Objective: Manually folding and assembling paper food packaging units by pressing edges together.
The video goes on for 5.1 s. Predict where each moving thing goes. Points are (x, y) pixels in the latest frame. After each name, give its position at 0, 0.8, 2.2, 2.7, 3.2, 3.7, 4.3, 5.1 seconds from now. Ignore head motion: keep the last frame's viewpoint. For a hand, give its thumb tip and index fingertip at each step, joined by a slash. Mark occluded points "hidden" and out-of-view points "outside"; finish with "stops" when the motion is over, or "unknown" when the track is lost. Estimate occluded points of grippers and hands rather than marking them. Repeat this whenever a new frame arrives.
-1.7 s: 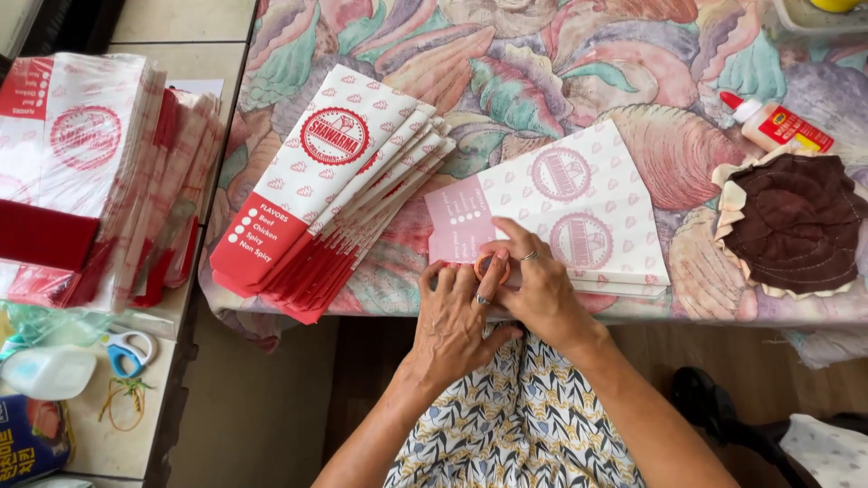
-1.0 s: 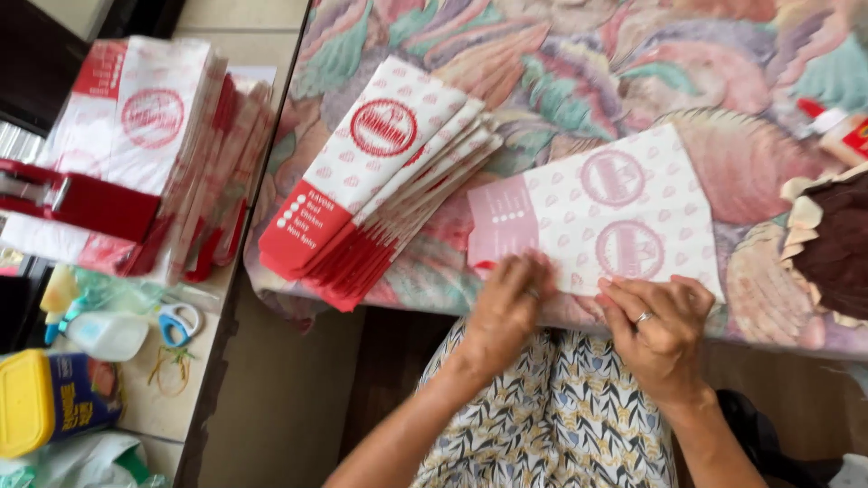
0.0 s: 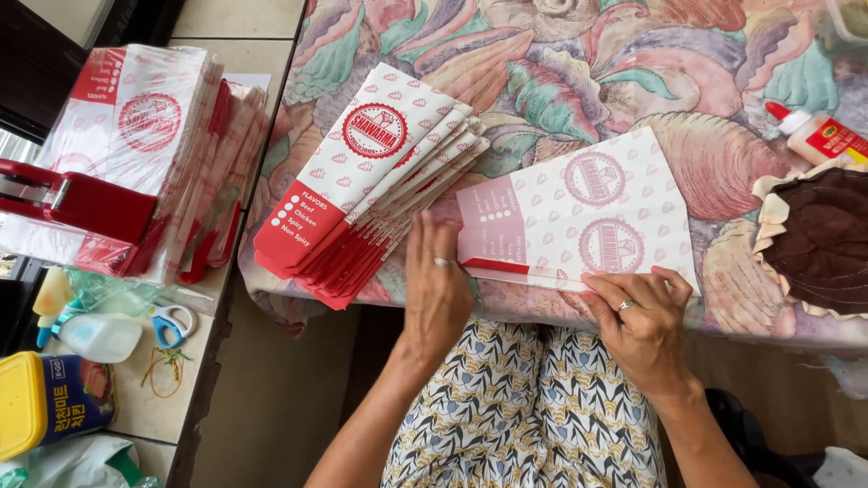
red and white shawarma wrapper: (586, 217) (585, 203) (586, 223) (587, 228) (594, 234) (597, 240) stops
left hand: (452, 261)/(458, 225) (578, 290)/(564, 255) (579, 290)/(555, 239) (573, 280)/(553, 245) (503, 242)/(506, 250) (502, 251)/(511, 245) (513, 247)/(529, 235) (528, 244)/(544, 241)
right hand: (584, 295)/(587, 279) (580, 259)/(584, 261) (587, 192)/(595, 189) (566, 243)/(565, 237) (573, 252)/(569, 249) (652, 280)/(644, 270) (656, 272)/(652, 268) (678, 285)/(677, 290)

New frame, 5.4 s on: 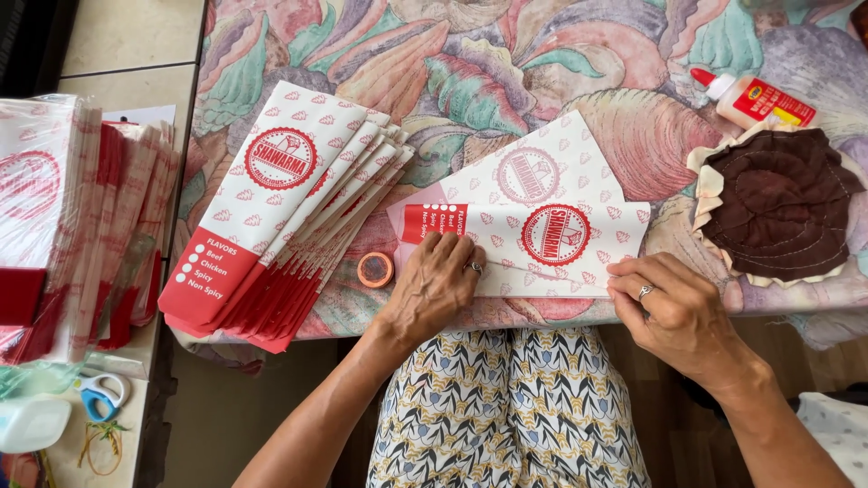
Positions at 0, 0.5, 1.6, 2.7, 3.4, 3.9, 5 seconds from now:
small orange bottle cap: (376, 270) (376, 270) hidden (616, 202) (609, 207) hidden (696, 258)
left hand: (463, 264)/(472, 256) (481, 279)/(511, 252) (493, 275)/(498, 238) (534, 340)/(539, 266) (528, 338)/(539, 266) (523, 333)/(529, 280) (501, 264)/(544, 259)
right hand: (617, 279)/(618, 293) (609, 295)/(589, 280) (368, 271)/(371, 261) (617, 219)/(609, 199) (607, 230)/(601, 210) (395, 233)/(390, 220) (675, 262)/(707, 239)

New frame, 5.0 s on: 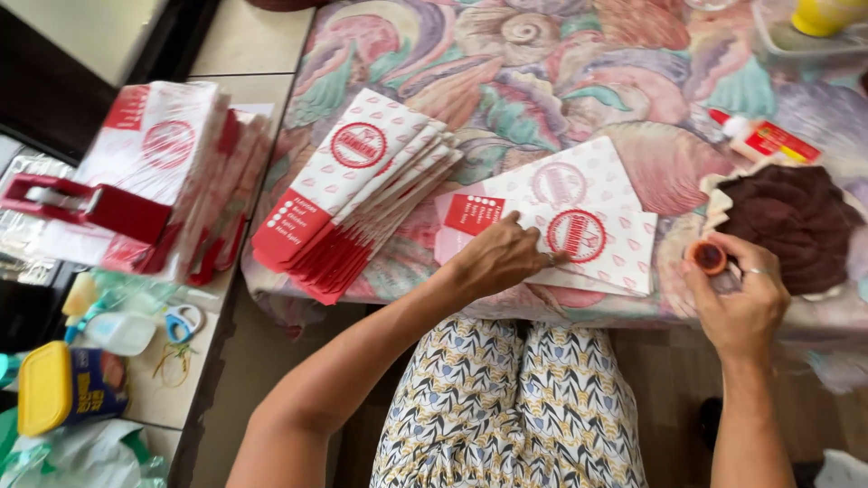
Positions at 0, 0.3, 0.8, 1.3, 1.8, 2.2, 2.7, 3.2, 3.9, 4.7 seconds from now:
red and white shawarma wrapper: (553, 241) (545, 243) (340, 164) (339, 171) stops
red and white shawarma wrapper: (549, 187) (549, 187) (549, 187) (547, 218) stops
left hand: (533, 250)/(571, 250) (518, 230)/(569, 217) (333, 165)/(319, 174) (432, 245)/(416, 189) (452, 271)/(446, 207) (453, 270)/(449, 221) (459, 269)/(447, 247) (464, 269)/(451, 249) (460, 269)/(453, 249) (459, 260)/(452, 249)
right hand: (688, 259)/(717, 238) (691, 261)/(718, 242) (695, 262)/(712, 239) (633, 283)/(639, 258) (625, 295)/(635, 256) (627, 290)/(636, 265) (628, 289)/(633, 269) (521, 275)/(520, 265) (520, 269)/(521, 266) (510, 268)/(513, 265)

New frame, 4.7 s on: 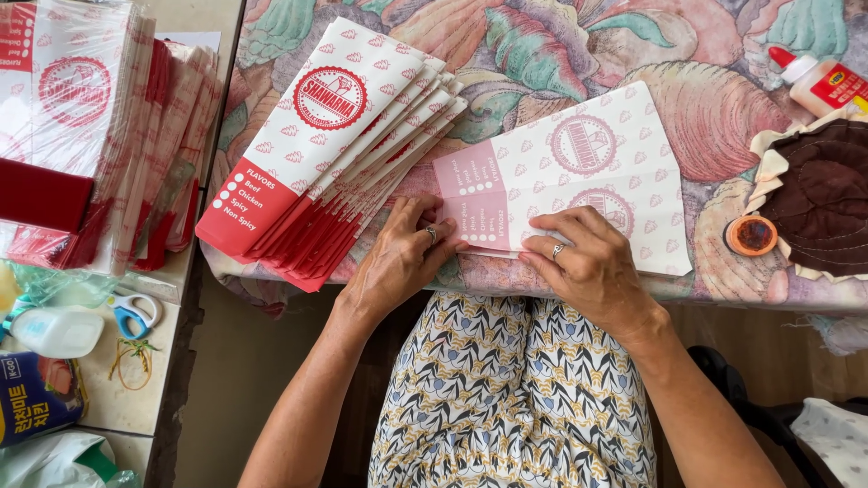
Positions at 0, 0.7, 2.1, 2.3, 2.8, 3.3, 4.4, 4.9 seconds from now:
left hand: (463, 242)/(455, 228) (463, 243)/(454, 224) (456, 240)/(450, 236) (458, 238)/(449, 238) (458, 231)/(450, 234) (453, 231)/(447, 221) (518, 308)/(517, 246) (529, 330)/(531, 247)
right hand: (525, 251)/(528, 246) (527, 244)/(528, 242) (510, 249)/(512, 248) (513, 245)/(517, 244) (518, 237)/(519, 237) (523, 237)/(522, 239) (554, 250)/(553, 245) (580, 256)/(582, 255)

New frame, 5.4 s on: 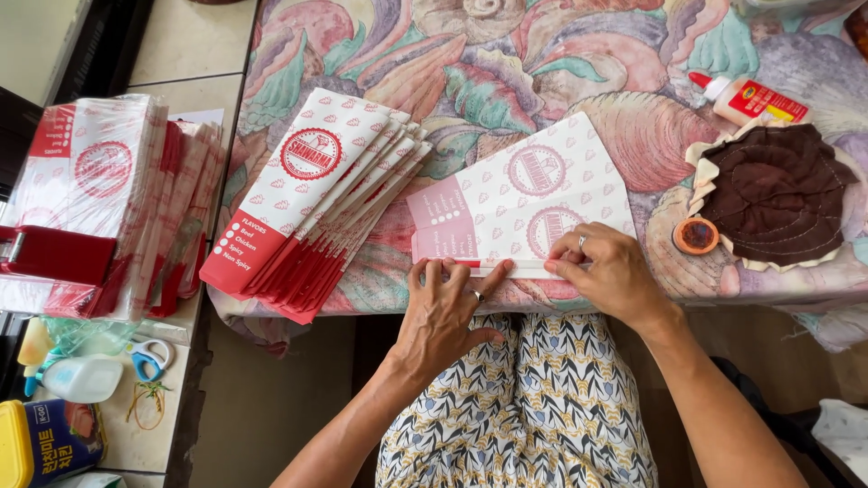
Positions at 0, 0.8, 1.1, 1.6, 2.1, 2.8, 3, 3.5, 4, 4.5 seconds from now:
small orange bottle cap: (696, 236) (696, 236) (696, 236) (696, 236) (696, 236) (708, 244) (657, 257) (637, 268) (634, 266) (630, 267)
left hand: (505, 341)/(507, 262) (494, 341)/(519, 262) (492, 339)/(517, 261) (492, 340)/(516, 262) (490, 332)/(514, 261) (491, 325)/(513, 259) (491, 323)/(514, 258) (489, 322)/(515, 259) (491, 319)/(513, 260) (488, 309)/(510, 256)
right hand: (550, 264)/(551, 263) (574, 262)/(579, 263) (577, 258)/(581, 261) (592, 262)/(594, 263) (602, 268)/(603, 258) (683, 245)/(693, 232) (634, 250)/(643, 238) (627, 280)/(628, 265) (623, 275)/(626, 262) (618, 274)/(619, 261)

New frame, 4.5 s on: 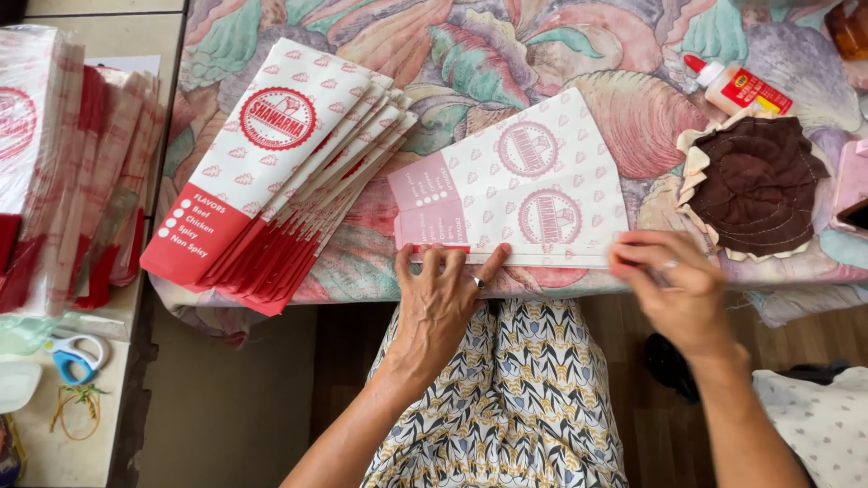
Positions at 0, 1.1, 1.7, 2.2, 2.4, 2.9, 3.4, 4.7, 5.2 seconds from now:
small orange bottle cap: (621, 255) (549, 249) (471, 248) (455, 250) hidden hidden hidden (368, 236) (368, 236)
left hand: (475, 296)/(503, 242) (470, 299)/(462, 250) (469, 291)/(466, 239) (501, 295)/(461, 274) (512, 270)/(496, 246) (389, 242)/(381, 226) (382, 244)/(375, 231) (498, 291)/(490, 265) (498, 287)/(492, 257)
right hand: (614, 263)/(617, 250) (536, 260)/(536, 242) (455, 268)/(460, 224) (517, 269)/(517, 256) (513, 267)/(514, 253) (516, 268)/(516, 255) (517, 265)/(517, 253) (519, 255)/(524, 255) (511, 236)/(521, 237)

